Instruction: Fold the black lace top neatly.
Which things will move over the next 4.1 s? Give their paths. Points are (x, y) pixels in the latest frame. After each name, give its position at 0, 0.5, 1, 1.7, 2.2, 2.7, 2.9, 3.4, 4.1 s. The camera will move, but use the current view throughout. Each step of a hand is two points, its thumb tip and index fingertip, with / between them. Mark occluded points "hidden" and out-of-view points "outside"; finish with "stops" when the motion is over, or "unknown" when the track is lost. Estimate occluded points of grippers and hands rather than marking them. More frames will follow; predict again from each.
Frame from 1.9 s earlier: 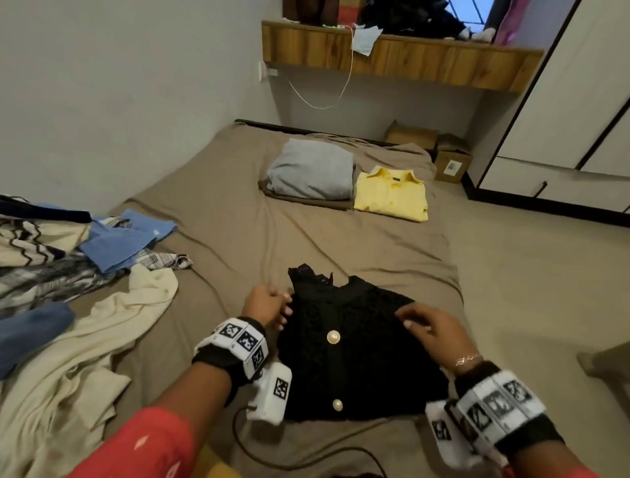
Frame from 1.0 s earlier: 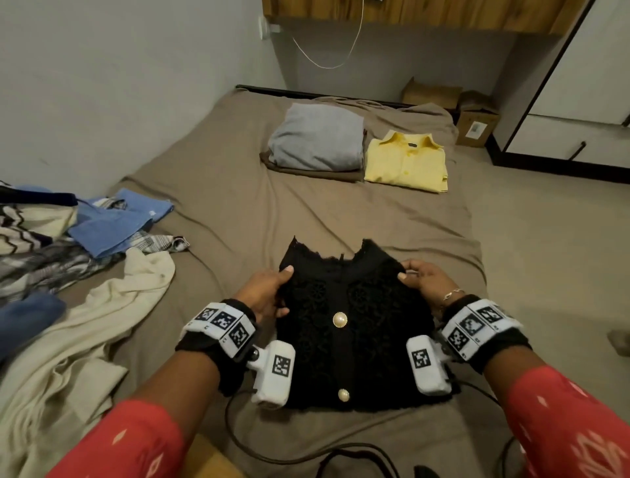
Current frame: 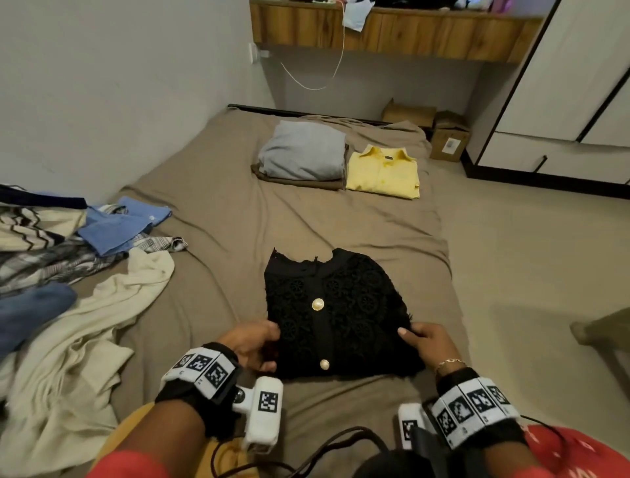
black lace top: (337, 317) (342, 319) (334, 320) (335, 318) (330, 310) (330, 310) (333, 310) (335, 314) (358, 259)
left hand: (275, 341)/(281, 334) (268, 336)/(272, 333) (267, 325)/(265, 332) (263, 290)/(262, 293) (274, 284)/(274, 284) (266, 283)/(261, 294) (279, 301)/(279, 319) (290, 307)/(297, 318) (316, 262)/(315, 243)
right hand: (397, 332)/(395, 337) (409, 333)/(409, 338) (405, 339)/(406, 343) (415, 294)/(408, 295) (379, 272)/(376, 275) (394, 283)/(388, 279) (411, 293)/(407, 294) (407, 298)/(389, 316) (395, 278)/(393, 261)

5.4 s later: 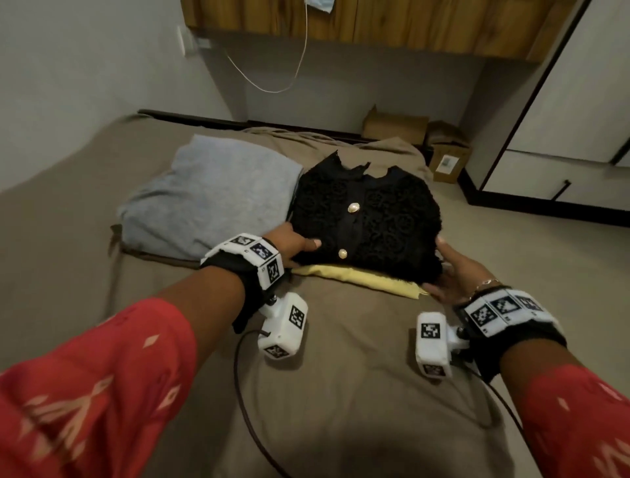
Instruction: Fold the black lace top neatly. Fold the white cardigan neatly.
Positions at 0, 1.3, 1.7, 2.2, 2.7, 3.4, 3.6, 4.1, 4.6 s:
black lace top: (366, 219) hidden (330, 302) stops

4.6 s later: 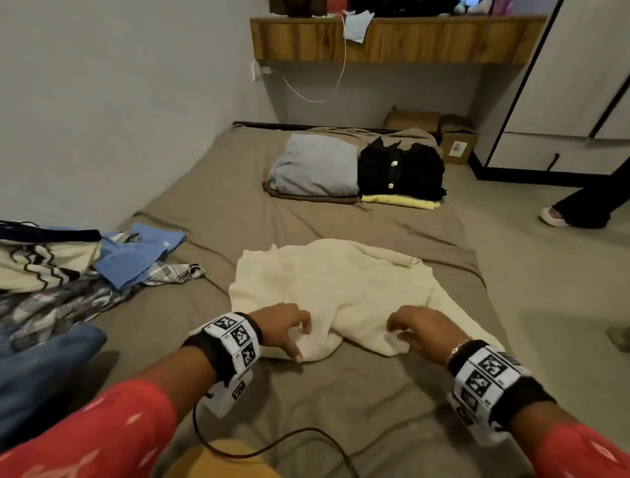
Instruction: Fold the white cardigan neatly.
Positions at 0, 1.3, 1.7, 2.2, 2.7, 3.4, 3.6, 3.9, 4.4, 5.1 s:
white cardigan: (349, 294) (347, 295) (320, 267) (322, 308) (316, 295) (317, 243) (297, 259) (299, 276) (323, 384) (261, 377)
left hand: (299, 357)/(304, 333) (321, 291)/(328, 289) (238, 201)/(242, 203) (202, 267)/(204, 253) (245, 303)/(250, 294) (127, 149)/(87, 127) (66, 130)/(91, 123) (113, 151)/(108, 169) (384, 273)/(413, 250) (253, 125)/(255, 108)
right hand: (395, 332)/(383, 321) (382, 298)/(378, 271) (350, 263)/(359, 262) (385, 333)/(384, 326) (402, 331)/(408, 326) (549, 105)/(540, 107) (580, 60)/(564, 80) (518, 138)/(517, 151) (355, 187)/(341, 189) (302, 291)/(309, 277)

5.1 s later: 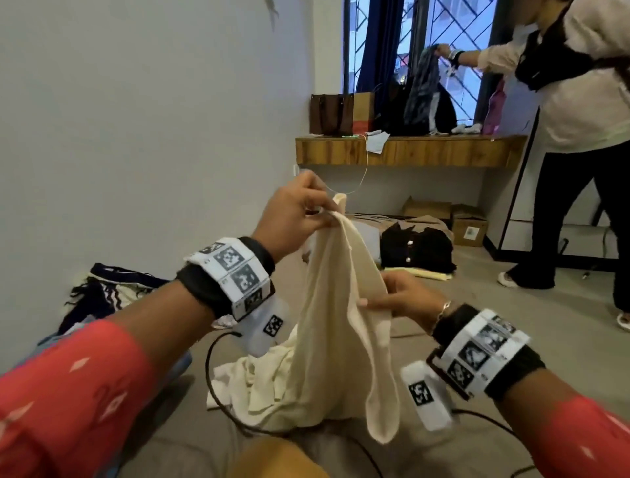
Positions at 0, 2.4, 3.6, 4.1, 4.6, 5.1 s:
white cardigan: (330, 345) (294, 313) hidden hidden hidden (338, 349)
left hand: (334, 217)/(334, 210) (285, 200)/(288, 208) unknown

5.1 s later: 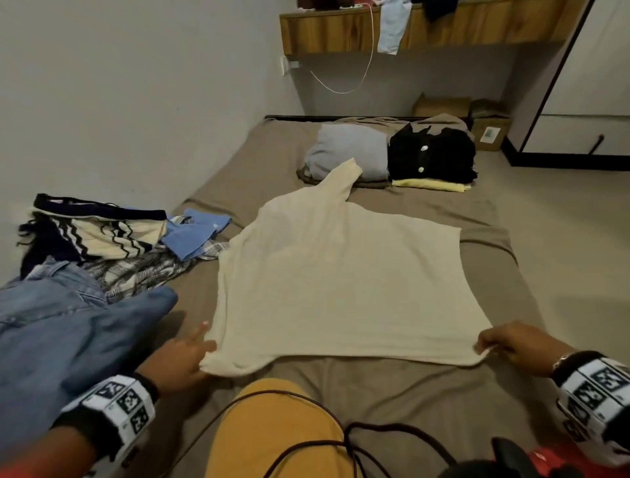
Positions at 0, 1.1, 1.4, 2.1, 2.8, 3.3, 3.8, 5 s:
white cardigan: (340, 281) (339, 278) (340, 308) (355, 281) (347, 281) (343, 305) (352, 301) (369, 307)
left hand: (219, 377)/(220, 346) (201, 336)/(216, 309) (183, 389)/(193, 373) (265, 285)/(264, 249) (232, 313)/(260, 296) (243, 351)/(246, 329) (251, 280)/(251, 280) (292, 224)/(287, 223)
right hand: (494, 348)/(474, 351) (476, 349)/(471, 345) (502, 390)/(509, 402) (464, 306)/(456, 291) (473, 329)/(439, 311) (483, 351)/(448, 340) (464, 328)/(464, 320) (446, 264)/(450, 258)

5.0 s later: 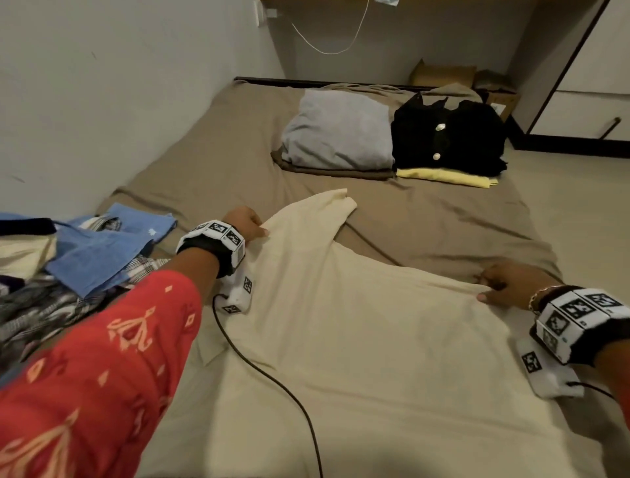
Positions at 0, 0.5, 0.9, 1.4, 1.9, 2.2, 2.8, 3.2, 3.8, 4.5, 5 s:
white cardigan: (369, 355) (370, 356) (344, 383) (341, 401) (341, 388) (353, 392) (351, 397) (348, 413) (353, 401) (356, 416) (358, 410)
left hand: (263, 231)/(256, 229) (239, 221)/(238, 219) (180, 253)/(183, 261) (148, 305)/(152, 307) (184, 354)/(187, 356) (211, 356)/(200, 326) (189, 338)/(190, 339) (138, 447)/(120, 466) (142, 352)/(147, 355) (192, 347)/(194, 360) (188, 346)/(189, 312)
right hand: (477, 296)/(482, 287) (489, 296)/(494, 293) (544, 348)/(528, 340) (583, 472)/(551, 436) (349, 426)/(321, 410) (285, 399)/(255, 380) (257, 373)/(238, 363) (259, 434)/(233, 446) (238, 382)/(228, 375) (235, 380)/(227, 394) (252, 394)/(232, 364)

